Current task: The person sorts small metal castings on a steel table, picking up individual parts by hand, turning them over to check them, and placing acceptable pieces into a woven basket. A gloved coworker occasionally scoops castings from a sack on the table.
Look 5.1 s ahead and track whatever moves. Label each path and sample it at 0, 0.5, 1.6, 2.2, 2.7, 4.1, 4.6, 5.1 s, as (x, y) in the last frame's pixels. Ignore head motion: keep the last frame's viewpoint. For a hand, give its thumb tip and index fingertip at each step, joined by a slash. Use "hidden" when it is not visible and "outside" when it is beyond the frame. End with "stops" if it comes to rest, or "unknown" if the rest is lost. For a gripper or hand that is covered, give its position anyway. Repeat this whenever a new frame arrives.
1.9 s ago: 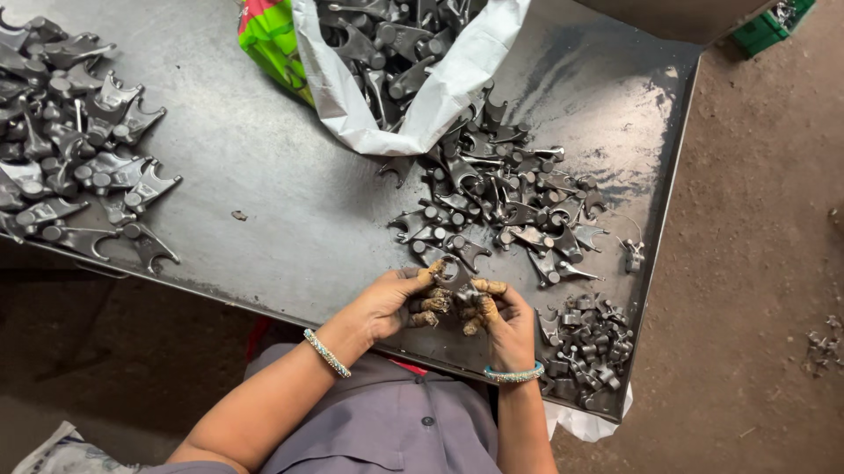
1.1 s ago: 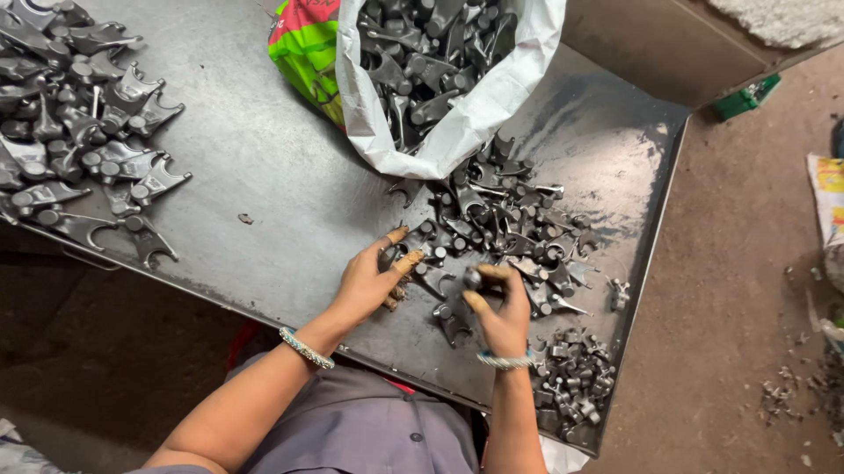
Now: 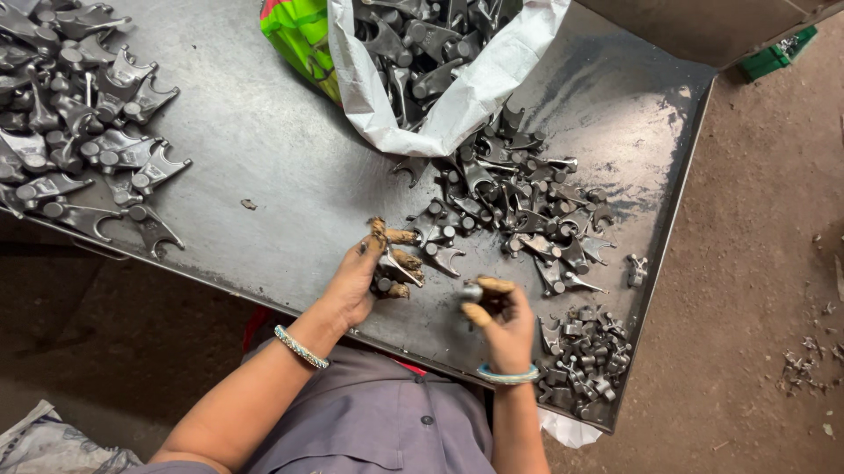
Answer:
handful of forked castings: (393, 271) (444, 332) (486, 348) (493, 364) (510, 353) (679, 294) hidden hidden
forked metal casting: (471, 295) (462, 321) hidden hidden hidden hidden hidden hidden
forked metal casting: (443, 258) hidden (541, 350) hidden hidden hidden hidden hidden
forked metal casting: hidden hidden (514, 309) (517, 335) (597, 365) hidden hidden hidden
forked metal casting: hidden hidden hidden hidden hidden (693, 343) (735, 382) (725, 384)
left hand: (380, 234)/(400, 237) (451, 303)/(466, 298) (507, 330)/(505, 304) (503, 336)/(513, 324) (517, 328)/(519, 311) (686, 265)/(696, 248) (771, 370)/(758, 349) (713, 370)/(711, 372)
right hand: (468, 306)/(488, 283) (480, 328)/(486, 317) (542, 362)/(553, 344) (521, 347)/(528, 323) (608, 374)/(602, 367) (695, 357)/(728, 336) (750, 398)/(774, 375) (744, 378)/(720, 374)

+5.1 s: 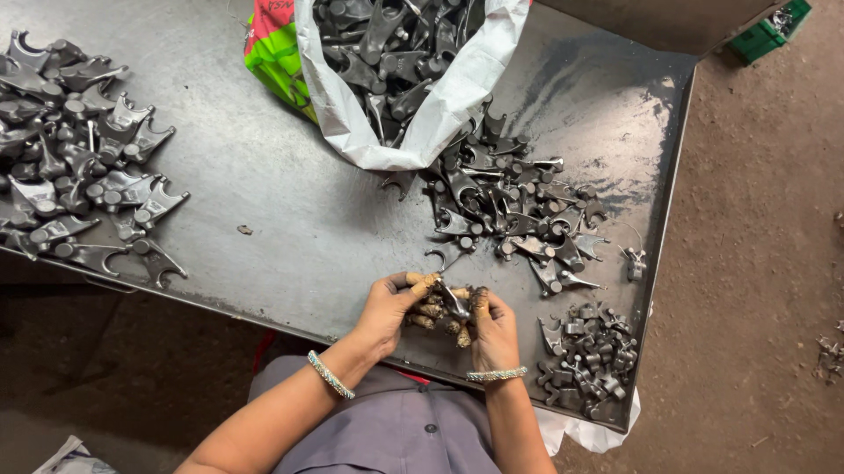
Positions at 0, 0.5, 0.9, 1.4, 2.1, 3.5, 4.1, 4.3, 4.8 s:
heap of small forked castings: (514, 204) (514, 204) (514, 204) (514, 204) (638, 186) (814, 270) stops
forked metal casting: (452, 300) (470, 300) (605, 309) hidden hidden hidden hidden hidden hidden
handful of forked castings: hidden hidden hidden hidden hidden (681, 385) (679, 408) (723, 380) (611, 332)
left hand: (427, 282)/(430, 286) (448, 288)/(454, 278) (522, 280)/(514, 246) (535, 227)/(523, 158) (537, 207)/(533, 138) (620, 286)/(631, 223) (641, 332)/(631, 297) (659, 348)/(655, 338) (608, 313)/(615, 308)
right hand: (479, 292)/(461, 291) (477, 318)/(498, 289) (612, 325)/(627, 311) (833, 345)/outside (570, 133)/(598, 79) (695, 419)/(705, 382) (688, 405)/(686, 387) (742, 392)/(726, 368) (693, 412)/(708, 388)

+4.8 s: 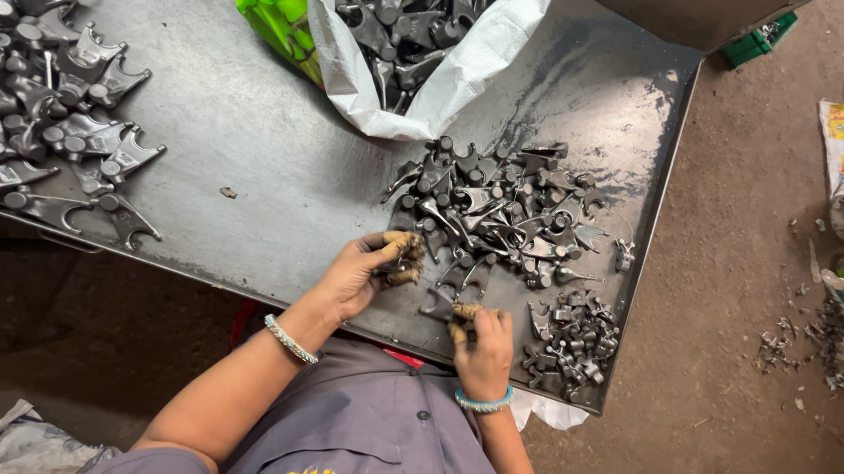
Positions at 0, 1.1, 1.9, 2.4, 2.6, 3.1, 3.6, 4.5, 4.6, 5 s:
handful of forked castings: (400, 259) (392, 276) (385, 284) (386, 278) (368, 268) (406, 307) (455, 119) hidden hidden hidden
forked metal casting: hidden (475, 269) (483, 296) hidden hidden hidden hidden hidden hidden hidden
forked metal casting: hidden hidden (458, 271) (461, 267) (469, 264) (455, 289) hidden hidden hidden hidden
forked metal casting: hidden hidden hidden hidden hidden hidden (476, 245) (469, 235) (464, 238) (436, 255)
left hand: (396, 243)/(409, 241) (387, 241)/(414, 254) (388, 242)/(418, 259) (384, 238)/(415, 253) (361, 229)/(394, 239) (421, 272)/(441, 272) (422, 50)/(471, 75) (288, 273)/(269, 250) (228, 256)/(206, 236) (39, 213)/outside
right hand: (453, 325)/(463, 306) (456, 280)/(494, 264) (480, 305)/(497, 283) (445, 269)/(482, 250) (458, 273)/(484, 254) (461, 303)/(470, 278) (475, 257)/(488, 236) (454, 251)/(475, 233) (448, 252)/(466, 231) (414, 271)/(436, 248)

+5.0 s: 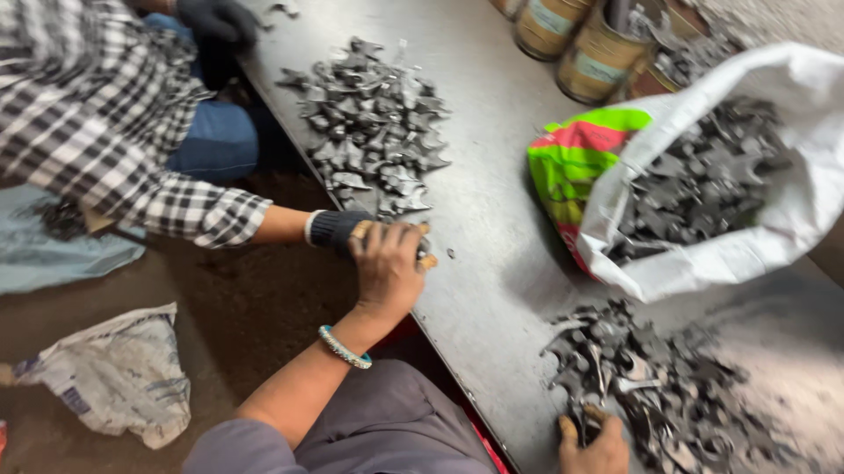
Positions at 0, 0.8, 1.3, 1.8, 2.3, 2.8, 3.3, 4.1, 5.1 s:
forked metal casting: (422, 246) (517, 394) outside hidden hidden hidden hidden hidden hidden
forked metal casting: (587, 421) (554, 406) (523, 391) (532, 351) (487, 50) hidden hidden hidden hidden
handful of forked castings: hidden hidden hidden hidden hidden hidden (512, 349) (506, 367) (459, 272)
forked metal casting: hidden hidden hidden hidden hidden hidden hidden (529, 294) (517, 336)
left hand: (429, 259)/(422, 228) (507, 383)/(512, 360) (515, 299)/(520, 259) (513, 352)/(514, 346) (479, 44)/(470, 53) outside (495, 294)/(517, 232) (489, 348)/(490, 334) (486, 297)/(486, 250)
right hand: (559, 421)/(589, 415) (498, 401)/(526, 377) outside (541, 368)/(567, 356) (536, 302)/(551, 278) (551, 338)/(561, 326) (480, 359)/(539, 339) (512, 387)/(541, 368) (518, 349)/(540, 344)

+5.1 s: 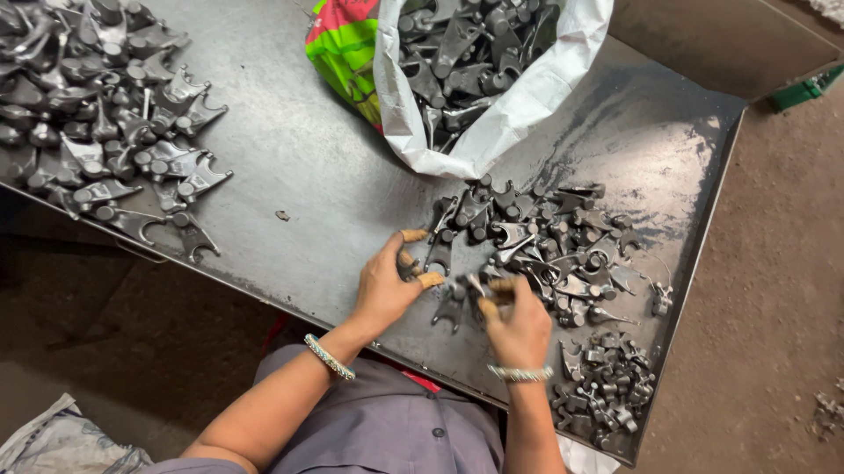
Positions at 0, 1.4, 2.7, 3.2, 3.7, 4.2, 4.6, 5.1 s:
handful of forked castings: (407, 269) (438, 310) (455, 286) (444, 309) (441, 307) (411, 269) (436, 258) (430, 284)
forked metal casting: (450, 309) (526, 338) hidden hidden hidden hidden hidden hidden
forked metal casting: hidden (492, 286) (500, 296) (488, 318) (477, 302) hidden hidden hidden
forked metal casting: hidden hidden hidden (459, 253) (459, 253) (464, 272) (483, 306) (483, 309)
left hand: (441, 279)/(420, 237) (462, 305)/(459, 278) (454, 300)/(461, 264) (470, 317)/(468, 297) (451, 282)/(460, 276) (443, 275)/(442, 257) (455, 270)/(454, 224) (463, 289)/(461, 268)
right hand: (483, 302)/(498, 289) (539, 342)/(534, 309) (500, 312)/(523, 289) (500, 333)/(517, 298) (499, 317)/(493, 305) (451, 304)/(482, 277) (493, 321)/(501, 289) (501, 327)/(505, 292)

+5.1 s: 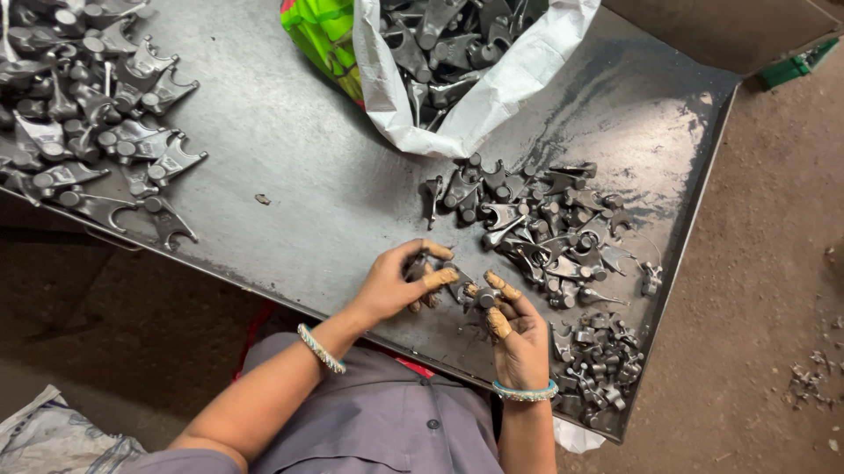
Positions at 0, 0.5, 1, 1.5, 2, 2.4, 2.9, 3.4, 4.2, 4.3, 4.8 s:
handful of forked castings: (419, 271) (386, 274) (408, 279) (419, 246) hidden hidden hidden hidden hidden hidden hidden
forked metal casting: hidden (450, 270) (466, 298) hidden hidden hidden hidden hidden hidden hidden hidden
forked metal casting: hidden hidden hidden hidden (452, 244) (457, 292) (475, 300) (474, 308) (692, 452) hidden hidden
forked metal casting: hidden hidden hidden hidden hidden (425, 204) (450, 260) (456, 254) (464, 268) (453, 258) (450, 277)
left hand: (452, 276)/(450, 255) (379, 232)/(396, 236) (416, 253)/(425, 250) (419, 218)/(432, 214) (506, 64)/(488, 3) (434, 233)/(431, 180) (459, 283)/(462, 250) (455, 290)/(461, 290) (469, 270)/(471, 257) (456, 262)/(459, 252) (422, 268)/(435, 262)
right hand: (490, 312)/(494, 278) (440, 284)/(454, 257) (482, 310)/(495, 283) (463, 240)/(481, 205) (444, 266)/(456, 247) (464, 306)/(487, 282) (481, 322)/(519, 297) (495, 321)/(505, 296) (709, 439)/(726, 459) (704, 425)/(716, 439) (445, 321)/(479, 276)

